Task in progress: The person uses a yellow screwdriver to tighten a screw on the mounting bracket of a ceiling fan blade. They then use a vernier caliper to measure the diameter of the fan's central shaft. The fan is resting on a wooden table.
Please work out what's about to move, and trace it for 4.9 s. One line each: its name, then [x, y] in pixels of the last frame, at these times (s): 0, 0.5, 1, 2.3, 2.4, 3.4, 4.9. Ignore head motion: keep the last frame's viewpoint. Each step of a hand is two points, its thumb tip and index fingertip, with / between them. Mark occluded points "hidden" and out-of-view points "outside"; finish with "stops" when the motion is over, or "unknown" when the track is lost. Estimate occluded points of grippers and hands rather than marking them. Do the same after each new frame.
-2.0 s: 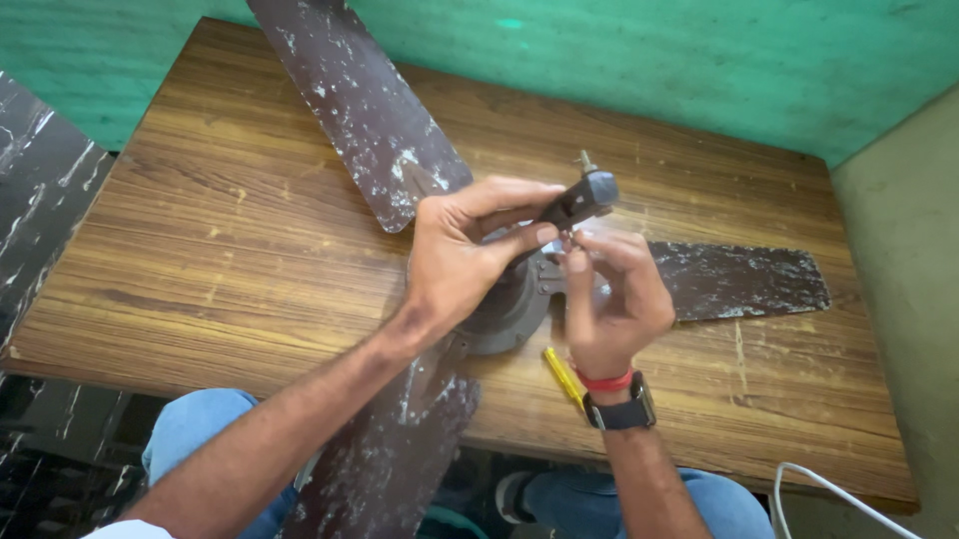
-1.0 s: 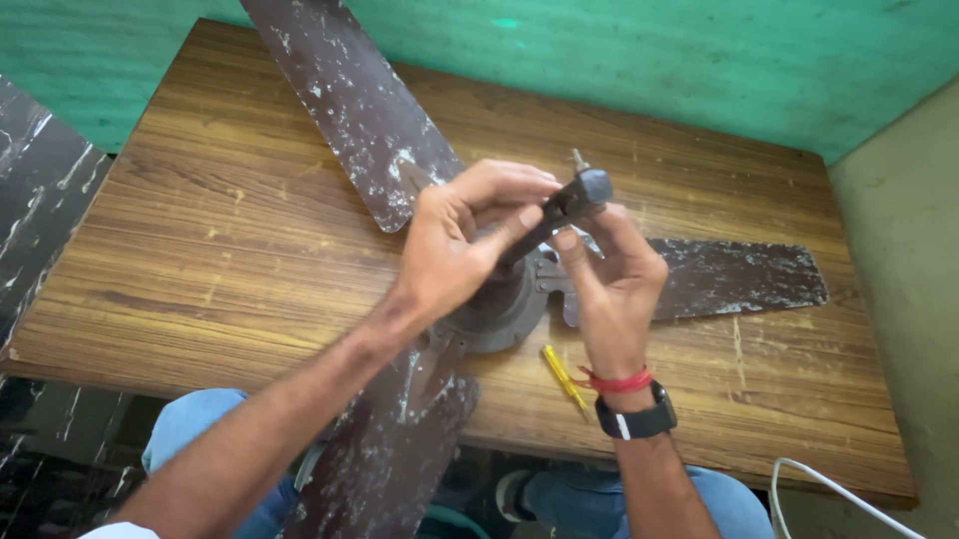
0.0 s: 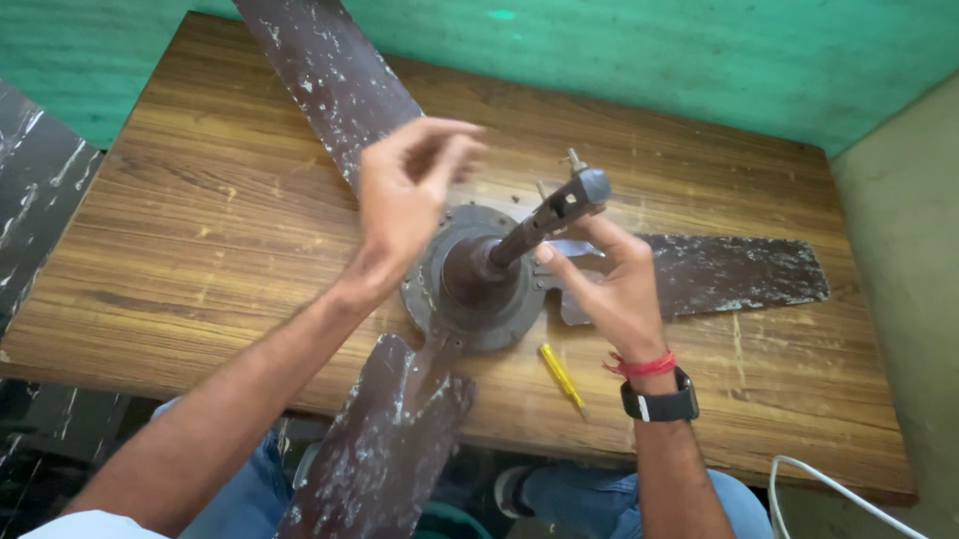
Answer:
left hand: [456, 153]/[469, 141] [386, 239]/[383, 211] [426, 252]/[427, 244] [459, 192]/[461, 171] [508, 174]/[511, 149] [527, 191]/[541, 174] [525, 185]/[547, 160]
right hand: [542, 254]/[549, 218] [560, 244]/[563, 213] [555, 251]/[552, 225] [549, 247]/[577, 237] [548, 245]/[575, 235] stops

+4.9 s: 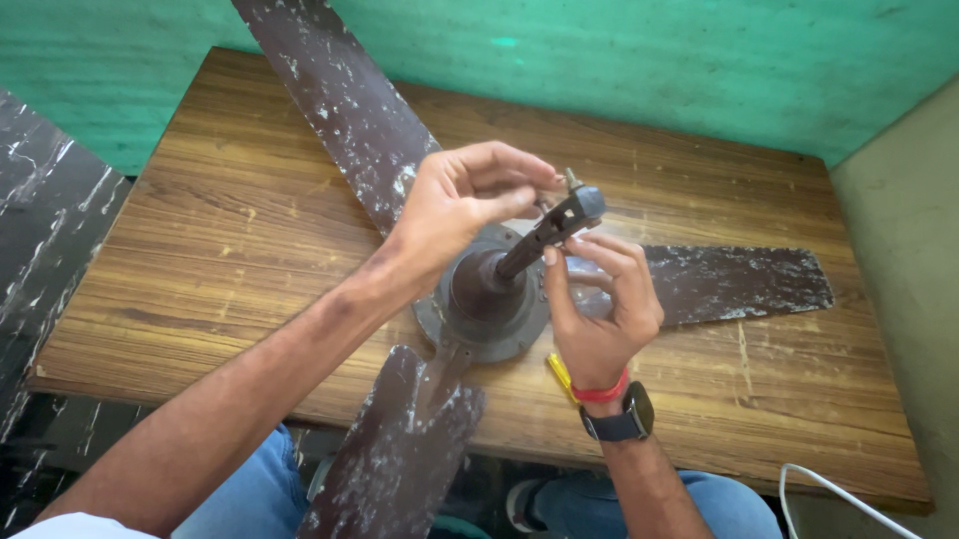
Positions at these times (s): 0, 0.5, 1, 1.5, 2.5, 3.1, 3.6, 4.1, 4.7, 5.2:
metal bolt: [545, 213] [546, 212] [545, 214] [545, 215] [545, 218] [542, 217] [542, 217] [544, 217] [544, 217] [555, 250]
left hand: [530, 196]/[550, 172] [538, 201]/[547, 174] [537, 197]/[546, 172] [539, 194]/[547, 172] [531, 201]/[546, 172] [529, 200]/[542, 178] [522, 212]/[546, 177] [522, 215]/[545, 177] [523, 212]/[546, 175] [532, 209]/[545, 176]

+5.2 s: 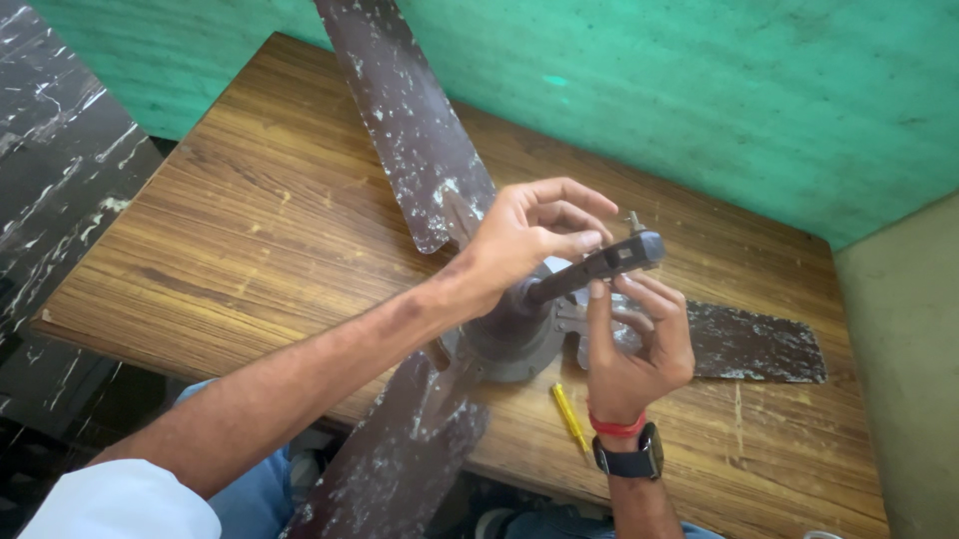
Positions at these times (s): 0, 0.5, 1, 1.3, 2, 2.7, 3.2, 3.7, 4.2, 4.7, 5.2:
metal bolt: [608, 281] [608, 283] [609, 281] [601, 247] [601, 248] [609, 278] [609, 278] [603, 246] [611, 278] stops

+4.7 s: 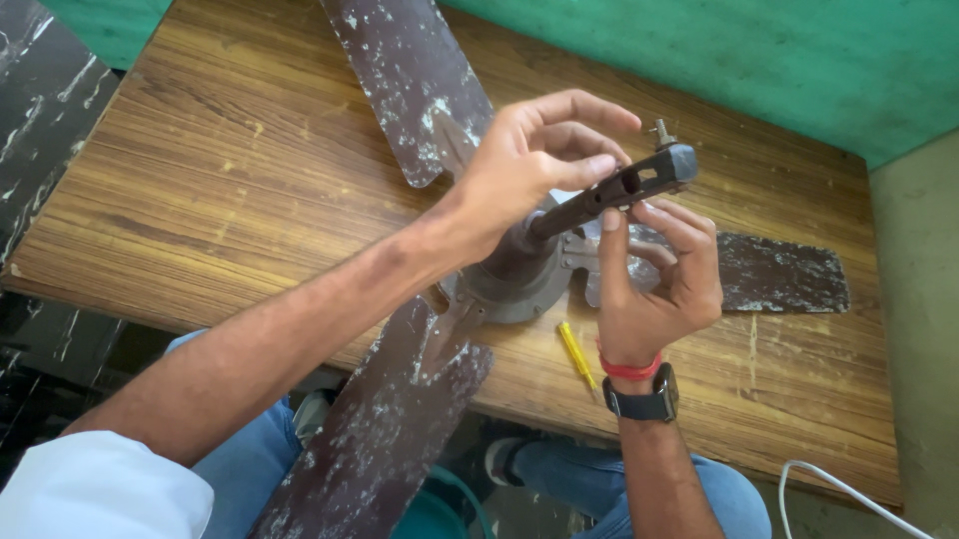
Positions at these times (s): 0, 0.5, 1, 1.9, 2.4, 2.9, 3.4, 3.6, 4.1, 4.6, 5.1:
metal bolt: [623, 208] [622, 211] [623, 210] [614, 169] [623, 210] stops
left hand: [603, 166]/[630, 125] [610, 165]/[631, 128] [611, 167]/[626, 131] [589, 172]/[630, 121] [601, 169]/[633, 125] [610, 166]/[629, 128] [612, 166]/[630, 133] [607, 167]/[630, 126] [604, 171]/[624, 125] [601, 181]/[629, 168] [575, 179]/[625, 159]

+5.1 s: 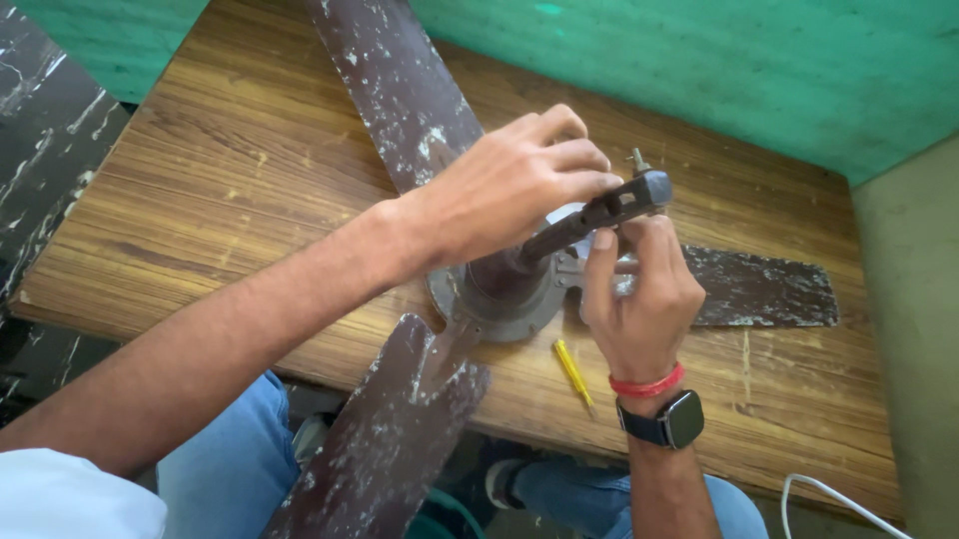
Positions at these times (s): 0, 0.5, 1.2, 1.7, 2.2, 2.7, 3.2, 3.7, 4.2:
left hand: [566, 196]/[613, 177] [584, 195]/[605, 185] [583, 196]/[612, 194] [589, 186]/[613, 190] [573, 213]/[615, 194] [580, 194]/[609, 190] [577, 198]/[605, 189] [576, 214]/[624, 180] [589, 202]/[607, 191]
right hand: [607, 227]/[616, 222] [603, 229]/[615, 200] [600, 231]/[609, 221] [603, 235]/[610, 223] [603, 235]/[614, 221] [599, 234]/[609, 222] [604, 232]/[607, 229] [602, 232]/[613, 219] [604, 231]/[613, 215]

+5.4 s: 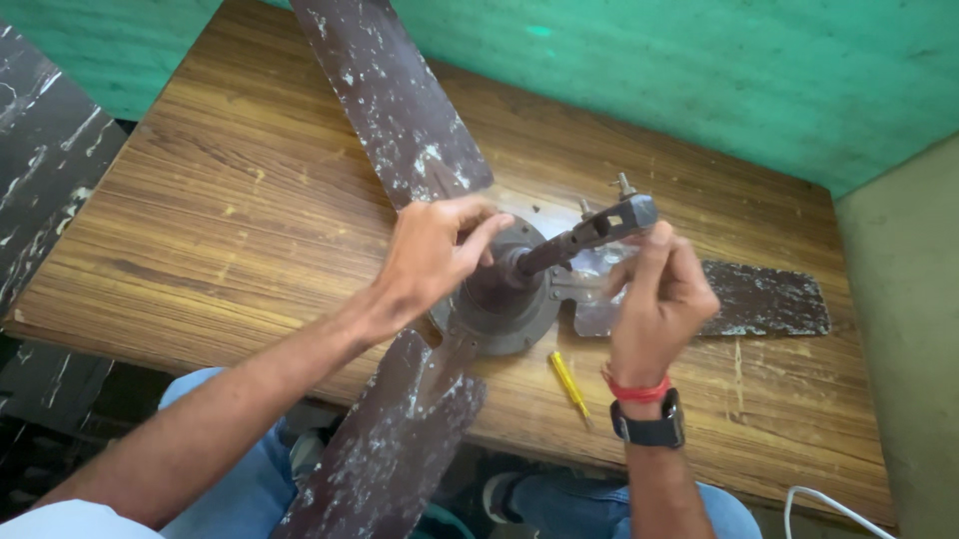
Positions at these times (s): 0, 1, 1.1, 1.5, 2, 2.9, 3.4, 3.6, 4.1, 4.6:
metal bolt: [587, 211] [587, 211] [587, 211] [584, 211] [595, 248] [593, 248] [588, 212] stops
left hand: [498, 230]/[505, 218] [548, 219]/[563, 191] [552, 216]/[575, 190] [566, 215]/[586, 213] [569, 215]/[591, 214] [565, 215]/[587, 211] [575, 220]/[589, 210] [573, 218]/[593, 212] [504, 200]/[509, 212] [436, 275]/[439, 258]
right hand: [654, 232]/[625, 238] [634, 251]/[650, 234] [617, 260]/[636, 243] [589, 256]/[612, 244] [588, 253]/[611, 244] [582, 255]/[606, 247] [586, 253]/[609, 258] [590, 255]/[610, 253] [660, 226]/[669, 215] [579, 255]/[581, 229]

